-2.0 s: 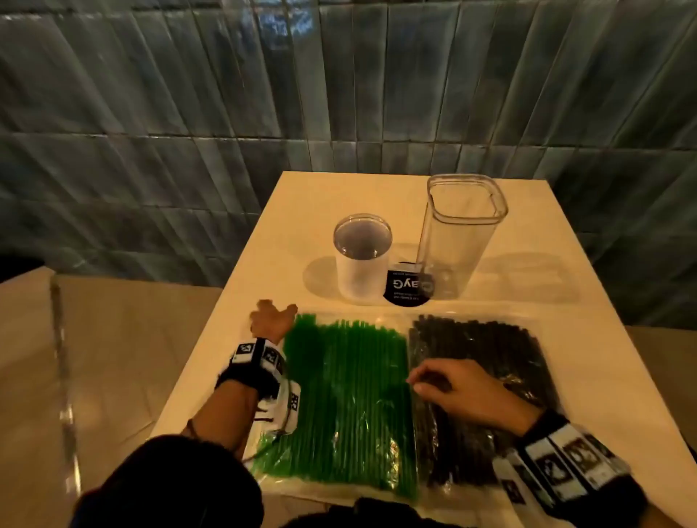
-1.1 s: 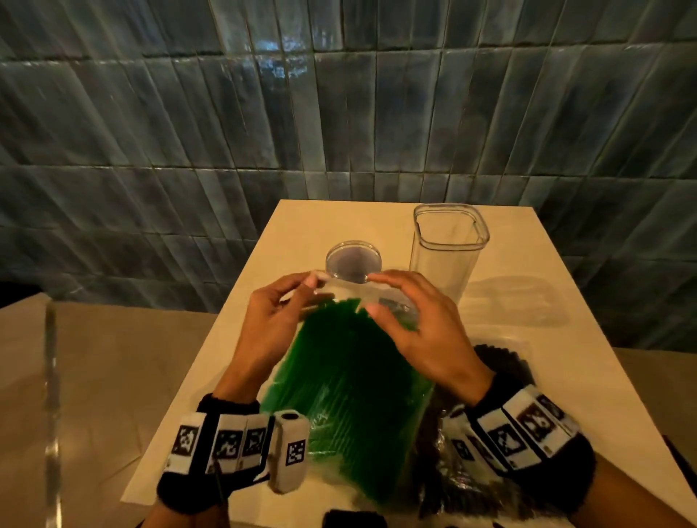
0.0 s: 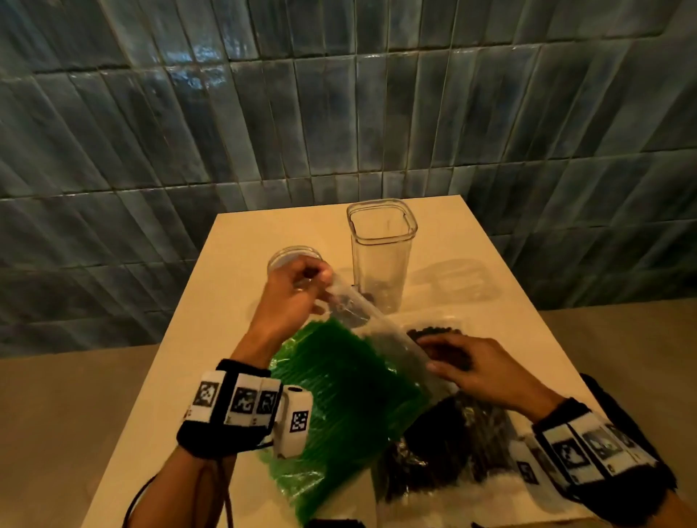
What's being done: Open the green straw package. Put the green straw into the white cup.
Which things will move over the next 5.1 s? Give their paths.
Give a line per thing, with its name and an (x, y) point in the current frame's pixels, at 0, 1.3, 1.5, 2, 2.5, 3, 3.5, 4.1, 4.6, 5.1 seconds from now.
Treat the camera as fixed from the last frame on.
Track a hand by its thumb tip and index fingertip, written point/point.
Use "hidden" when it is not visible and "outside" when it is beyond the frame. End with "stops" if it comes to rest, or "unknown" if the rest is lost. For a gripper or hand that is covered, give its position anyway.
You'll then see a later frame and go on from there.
clear bag of green straws: (348, 392) (360, 434) (366, 438) (379, 432) (393, 421) (358, 434) (320, 426) (308, 400) stops
bunch of green straws: hidden hidden hidden hidden hidden hidden (459, 325) (346, 279) (302, 176) (310, 244)
left hand: (328, 272)/(333, 271) (411, 367)/(418, 377) (414, 379)/(417, 392) (432, 368)/(426, 377) (419, 358)/(420, 365) (376, 418)/(348, 352) (330, 417)/(311, 363) (337, 311)/(321, 309) (313, 221)/(305, 219) (320, 285)/(278, 247)
right hand: (425, 363)/(413, 344) (407, 377)/(400, 355) (415, 375)/(413, 368) (409, 368)/(393, 361) unknown

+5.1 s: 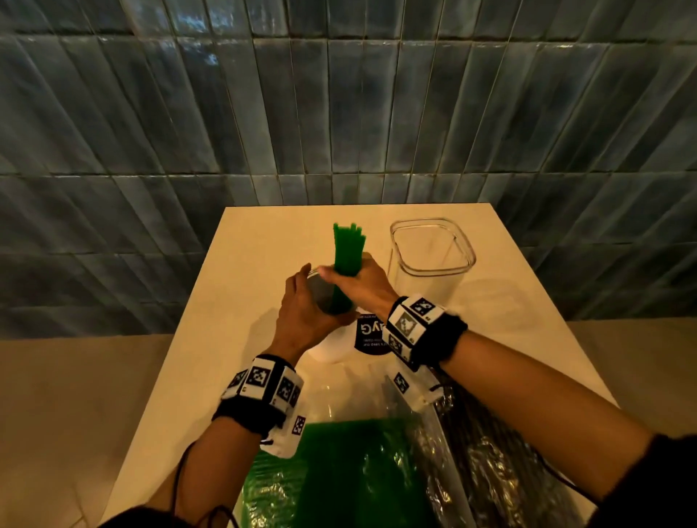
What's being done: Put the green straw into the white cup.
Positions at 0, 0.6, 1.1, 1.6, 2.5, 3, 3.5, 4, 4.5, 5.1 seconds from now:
clear bag of green straws: (348, 468) (353, 490) (352, 498) (350, 498) (342, 509) (340, 507) (333, 502) (335, 484) stops
bunch of green straws: (346, 267) (327, 290) stops
bunch of green straws: hidden hidden hidden hidden hidden hidden (405, 422) (526, 366) (395, 371) (398, 259)
left hand: (355, 313)/(306, 263) (340, 339)/(269, 287) (426, 459)/(421, 448) (415, 440)/(421, 448) (373, 488)/(331, 403) (369, 483)/(325, 402) (363, 471)/(322, 399) (384, 452)/(329, 368) (371, 385)/(367, 394) (386, 336)/(362, 294)
right hand: (318, 266)/(336, 261) (410, 374)/(422, 360) (412, 434)/(399, 426) (397, 416)/(388, 404) (362, 454)/(363, 428) (374, 442)/(372, 415) (471, 430)/(462, 415) (588, 385)/(560, 361) (395, 402)/(384, 331) (395, 210)/(380, 246)

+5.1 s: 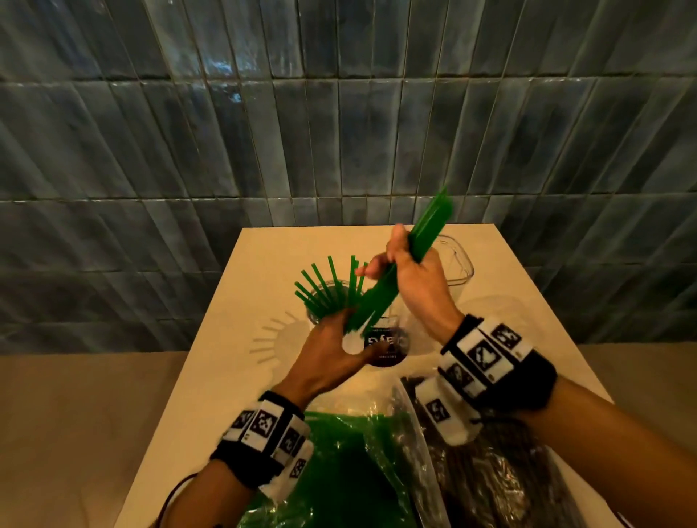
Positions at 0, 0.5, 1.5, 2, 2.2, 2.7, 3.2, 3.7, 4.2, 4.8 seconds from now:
clear bag of green straws: (338, 474) (338, 474) (342, 491) (331, 490) (338, 490) (337, 490) (340, 489) (341, 474) stops
bunch of green straws: (397, 267) (358, 278) hidden hidden hidden hidden hidden hidden hidden hidden
bunch of green straws: hidden hidden hidden hidden hidden hidden (401, 426) (482, 380) (394, 324) (386, 228)
left hand: (389, 341)/(367, 303) (347, 324)/(329, 288) (392, 445)/(376, 400) (382, 434)/(366, 388) (392, 440)/(383, 395) (357, 413)/(337, 385) (355, 411)/(336, 398) (458, 422)/(421, 333) (400, 361)/(397, 361) (369, 333)/(283, 288)
right hand: (394, 224)/(381, 255) (334, 267)/(344, 268) (383, 447)/(384, 438) (373, 430)/(367, 433) unknown

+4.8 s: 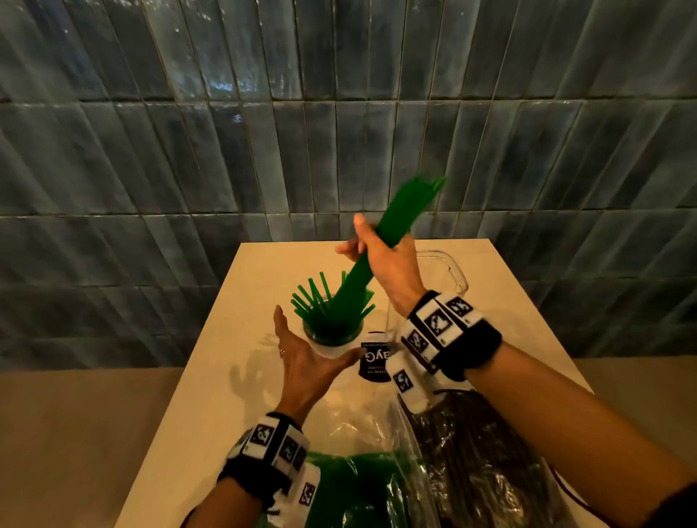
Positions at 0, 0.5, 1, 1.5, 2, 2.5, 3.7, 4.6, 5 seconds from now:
clear bag of green straws: (343, 484) (343, 484) (343, 484) (343, 484) (343, 484) (343, 484) (326, 518) (325, 514) (328, 507)
bunch of green straws: (381, 245) (369, 258) hidden hidden hidden hidden hidden hidden hidden
bunch of green straws: hidden hidden hidden hidden hidden hidden hidden (498, 396) (389, 412)
left hand: (365, 348)/(280, 304) (365, 321)/(296, 276) (362, 315)/(314, 285) (344, 292)/(325, 283) (322, 286)/(306, 280) (327, 341)/(279, 319) (353, 475)/(323, 419) (357, 516)/(318, 428) (399, 421)/(388, 374)
right hand: (354, 217)/(356, 246) (346, 237)/(341, 260) (313, 278)/(350, 240) (305, 275)/(311, 259) (299, 292)/(307, 254) (428, 432)/(420, 425) (373, 471)/(370, 456) (531, 407)/(542, 406) (430, 410)/(430, 393)

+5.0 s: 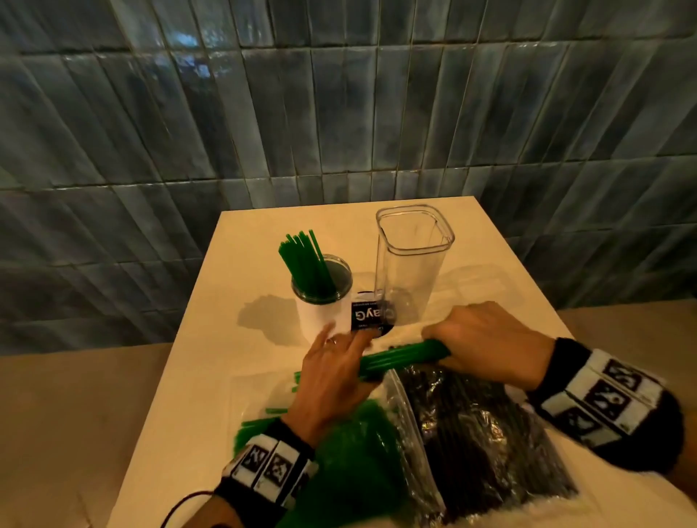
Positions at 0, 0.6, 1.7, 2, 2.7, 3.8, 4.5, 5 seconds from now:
bunch of green straws: (381, 360) (359, 307) hidden hidden hidden hidden hidden hidden
bunch of green straws: hidden hidden hidden hidden hidden hidden (487, 342) (384, 368)
single green straw: hidden hidden hidden hidden hidden hidden (479, 310) (424, 326)
left hand: (391, 368)/(378, 326) (359, 333)/(350, 362) (341, 272)/(300, 251) (317, 265)/(302, 255) (332, 384)/(273, 342) (364, 461)/(312, 379) (359, 457)/(313, 385) (418, 398)/(399, 321)
right hand: (420, 354)/(420, 339) (383, 262)/(395, 183) (291, 252)/(326, 206) (281, 255)/(287, 231) (397, 398)/(389, 391) (377, 411)/(370, 390) (552, 340)/(536, 339) (444, 370)/(440, 364)

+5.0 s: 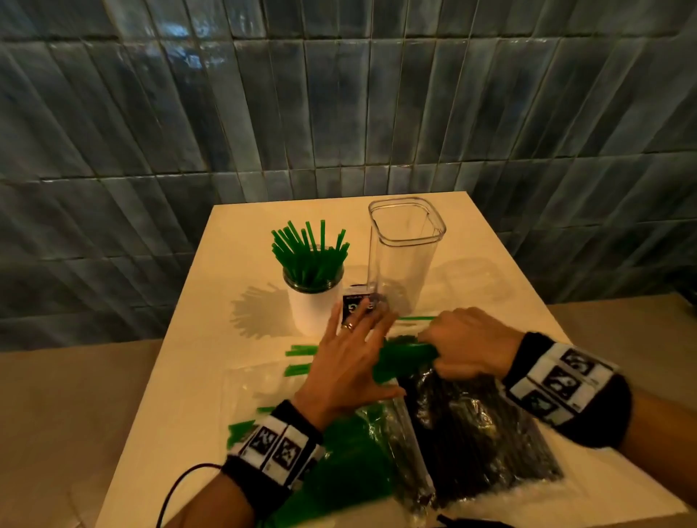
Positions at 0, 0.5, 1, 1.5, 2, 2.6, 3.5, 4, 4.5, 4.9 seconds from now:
bunch of green straws: (376, 357) (318, 373) (310, 379) (314, 331) (347, 303) (375, 247) (339, 174) (387, 179) (341, 223) hidden
single green straw: (419, 318) (419, 318) (409, 316) (442, 295) hidden hidden hidden hidden hidden hidden
left hand: (409, 386)/(391, 310) (345, 368)/(334, 363) (339, 371)/(332, 367) (339, 324)/(334, 340) (375, 296)/(370, 318) (381, 324)/(369, 317) (348, 261)/(277, 229) (313, 244)/(295, 242) (325, 251)/(314, 237) (315, 234)/(263, 203)
right hand: (435, 358)/(432, 352) (431, 303)/(437, 319) (436, 311)/(430, 303) (481, 299)/(476, 292) (366, 340)/(373, 321) (362, 208)/(355, 244) (331, 143)/(320, 169) (391, 132)/(381, 159) (321, 206)/(325, 212) (314, 216)/(332, 198)

